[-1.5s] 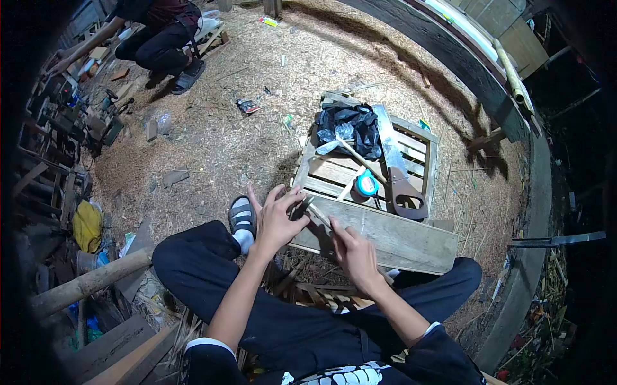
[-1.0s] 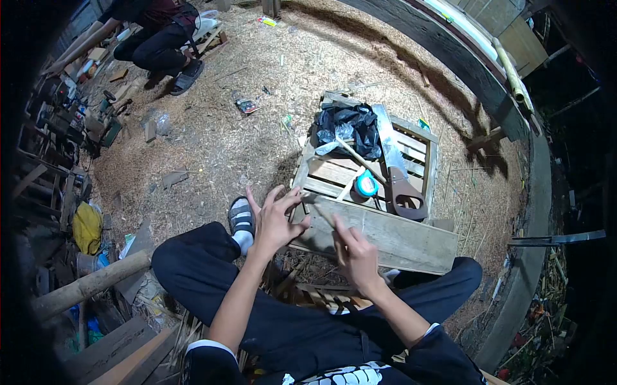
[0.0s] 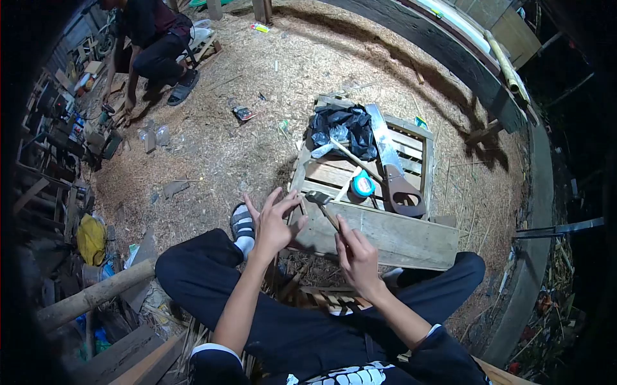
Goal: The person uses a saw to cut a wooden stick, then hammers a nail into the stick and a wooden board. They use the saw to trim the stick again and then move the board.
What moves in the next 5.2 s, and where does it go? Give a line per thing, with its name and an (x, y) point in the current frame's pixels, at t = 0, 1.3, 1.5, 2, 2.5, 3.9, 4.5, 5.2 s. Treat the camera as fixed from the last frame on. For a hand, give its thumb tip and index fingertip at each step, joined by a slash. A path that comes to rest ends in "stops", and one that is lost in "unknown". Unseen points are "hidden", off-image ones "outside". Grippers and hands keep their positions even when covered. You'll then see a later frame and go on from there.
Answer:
wooden-handled hammer: (339, 227) (362, 221) (363, 221) (362, 220) (368, 219) (381, 213) (377, 217) (366, 229)
left hand: (308, 217)/(299, 201) (307, 215)/(301, 197) (308, 216)/(300, 198) (307, 214)/(300, 200) (309, 216)/(300, 195) (306, 216)/(298, 195) (314, 207)/(307, 187) (331, 168)/(329, 144)
right hand: (336, 237)/(337, 214) (362, 226)/(364, 209) (363, 227)/(364, 209) (362, 225)/(363, 210) (367, 223)/(370, 209) (380, 218)/(384, 204) (376, 221)/(381, 209) (359, 186)/(358, 172)

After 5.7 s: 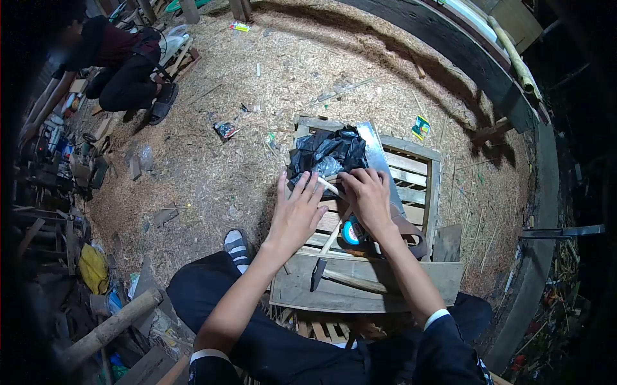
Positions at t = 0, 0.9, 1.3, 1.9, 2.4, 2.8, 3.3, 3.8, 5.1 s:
left hand: (323, 206)/(320, 182) (320, 209)/(319, 184) (282, 262)/(282, 242) (291, 272)/(288, 259) (291, 273)/(284, 249) stops
right hand: (342, 185)/(341, 173) (338, 199)/(339, 191) (306, 272)/(300, 264) (301, 271)/(304, 253) (300, 272)/(306, 254) (300, 271)/(308, 256) (298, 273)/(306, 255) (296, 277)/(304, 261) (294, 273)/(305, 256)

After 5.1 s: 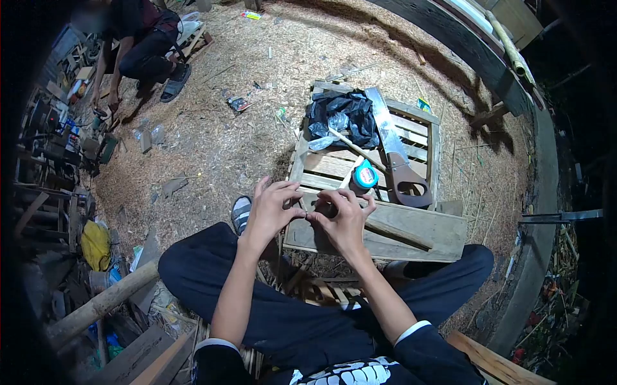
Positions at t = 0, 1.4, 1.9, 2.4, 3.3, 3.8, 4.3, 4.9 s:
blue tape measure: (365, 175) (365, 175) (365, 175) (365, 175) (365, 175) (365, 175) (366, 176) (432, 158)
left hand: (303, 212)/(300, 192) (303, 212)/(297, 192) (303, 212)/(297, 193) (305, 215)/(300, 186) (371, 196)/(371, 178) (353, 166)/(351, 150) (357, 191)/(355, 172) (378, 211)/(379, 185)
right hand: (309, 212)/(322, 194) (310, 214)/(321, 194) (310, 214)/(321, 195) (320, 215)/(329, 197) (395, 184)/(403, 170) (357, 143)/(361, 126) (359, 186)/(372, 160) (423, 162)/(436, 153)

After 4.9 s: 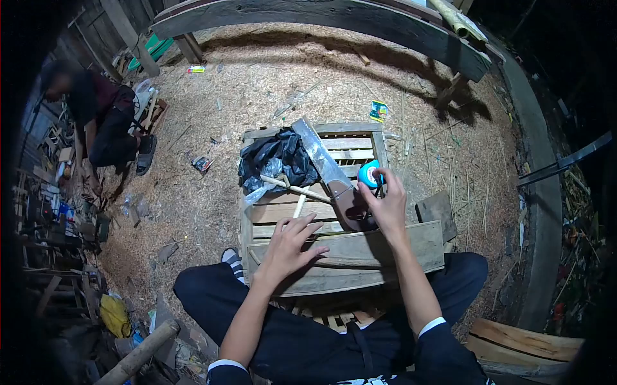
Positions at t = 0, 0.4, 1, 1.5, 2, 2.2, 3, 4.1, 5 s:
wooden-handled hammer: (335, 262) (335, 262) (320, 234) (282, 204) stops
grey wooden board: (349, 257) (349, 257) (349, 257) (349, 257) (349, 257) (346, 256) (362, 256) (388, 244) (357, 239)
hand saw with brown handle: (334, 176) (334, 176) (334, 176) (334, 176) (334, 178) (337, 179) (366, 224) (422, 267) (365, 204)
short wooden stick: (255, 257) (255, 257) (255, 257) (255, 257) (255, 257) (254, 256) (277, 261) hidden (271, 227)
left hand: (324, 249)/(319, 222) (323, 268)/(320, 240) (292, 235)/(293, 218) (301, 257)/(298, 236) (323, 296)/(330, 247) (320, 294)/(332, 250) (340, 289)/(339, 252) (343, 284)/(351, 247) (292, 275)/(262, 215)
right hand: (362, 183)/(375, 168) (364, 183)/(370, 170) (336, 249)/(338, 235) (313, 213)/(318, 199) (342, 222)/(352, 184) (344, 219)/(352, 182) (382, 265)/(387, 248) (404, 282)/(413, 269) (358, 214)/(348, 198)

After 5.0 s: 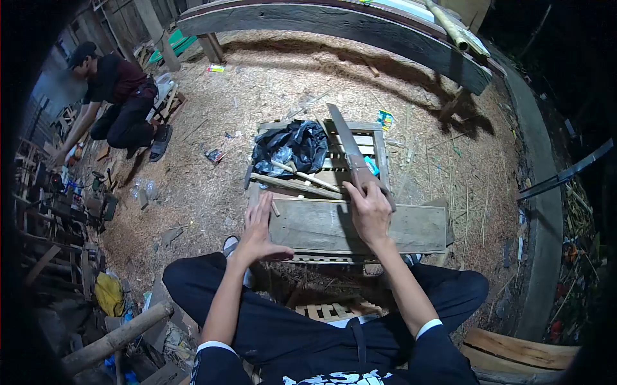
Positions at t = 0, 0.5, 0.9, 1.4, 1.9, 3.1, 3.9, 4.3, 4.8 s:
grey wooden board: (355, 227) (349, 225) (351, 227) (337, 210) (321, 205) (256, 207) (318, 223) (323, 222) (316, 223)
hand saw with brown handle: (358, 164) (310, 143) (317, 142) (317, 142) (317, 142) (333, 149) (457, 211) (462, 222) (450, 219)
short wooden stick: (276, 208) (276, 209) (281, 184) (289, 145) (376, 146) (313, 177) (394, 221) (401, 220) hidden
left hand: (291, 252)/(269, 191) (292, 249)/(269, 191) (290, 252)/(275, 196) (278, 204)/(263, 182) (344, 231)/(329, 179) (259, 253)/(266, 204) (318, 256)/(352, 222) (366, 245)/(378, 209) (381, 236)/(393, 211)
right hand: (356, 195)/(347, 180) (334, 192)/(336, 167) (346, 211)/(356, 185) (358, 195)/(364, 194) (343, 218)/(341, 225) (335, 193)/(343, 183) (423, 249)/(409, 254) (419, 256)/(409, 266) (408, 256)/(399, 268)

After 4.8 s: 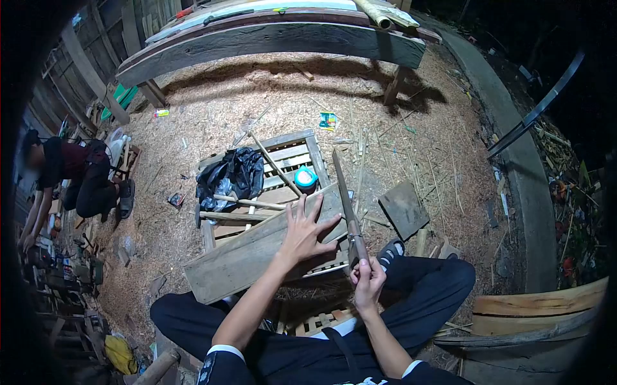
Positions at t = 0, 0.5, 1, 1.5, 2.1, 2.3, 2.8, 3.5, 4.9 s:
hand saw with brown handle: (352, 221) (345, 219) (336, 230) (340, 234) (338, 232) (338, 231) (337, 230) (337, 237) (355, 235)
left hand: (335, 241)/(340, 214) (335, 245)/(342, 214) (335, 243)/(341, 213) (337, 241)/(342, 213) (336, 241)/(341, 214) (335, 241)/(340, 214) (336, 241)/(341, 213) (333, 220)/(333, 205) (340, 214)/(335, 211)
right hand: (362, 256)/(357, 269) (352, 253)/(357, 261) (352, 266)/(361, 253) (353, 269)/(362, 253) (354, 269)/(362, 255) (352, 270)/(361, 255) (351, 269)/(360, 254) (351, 273)/(362, 257) (351, 276)/(360, 261)

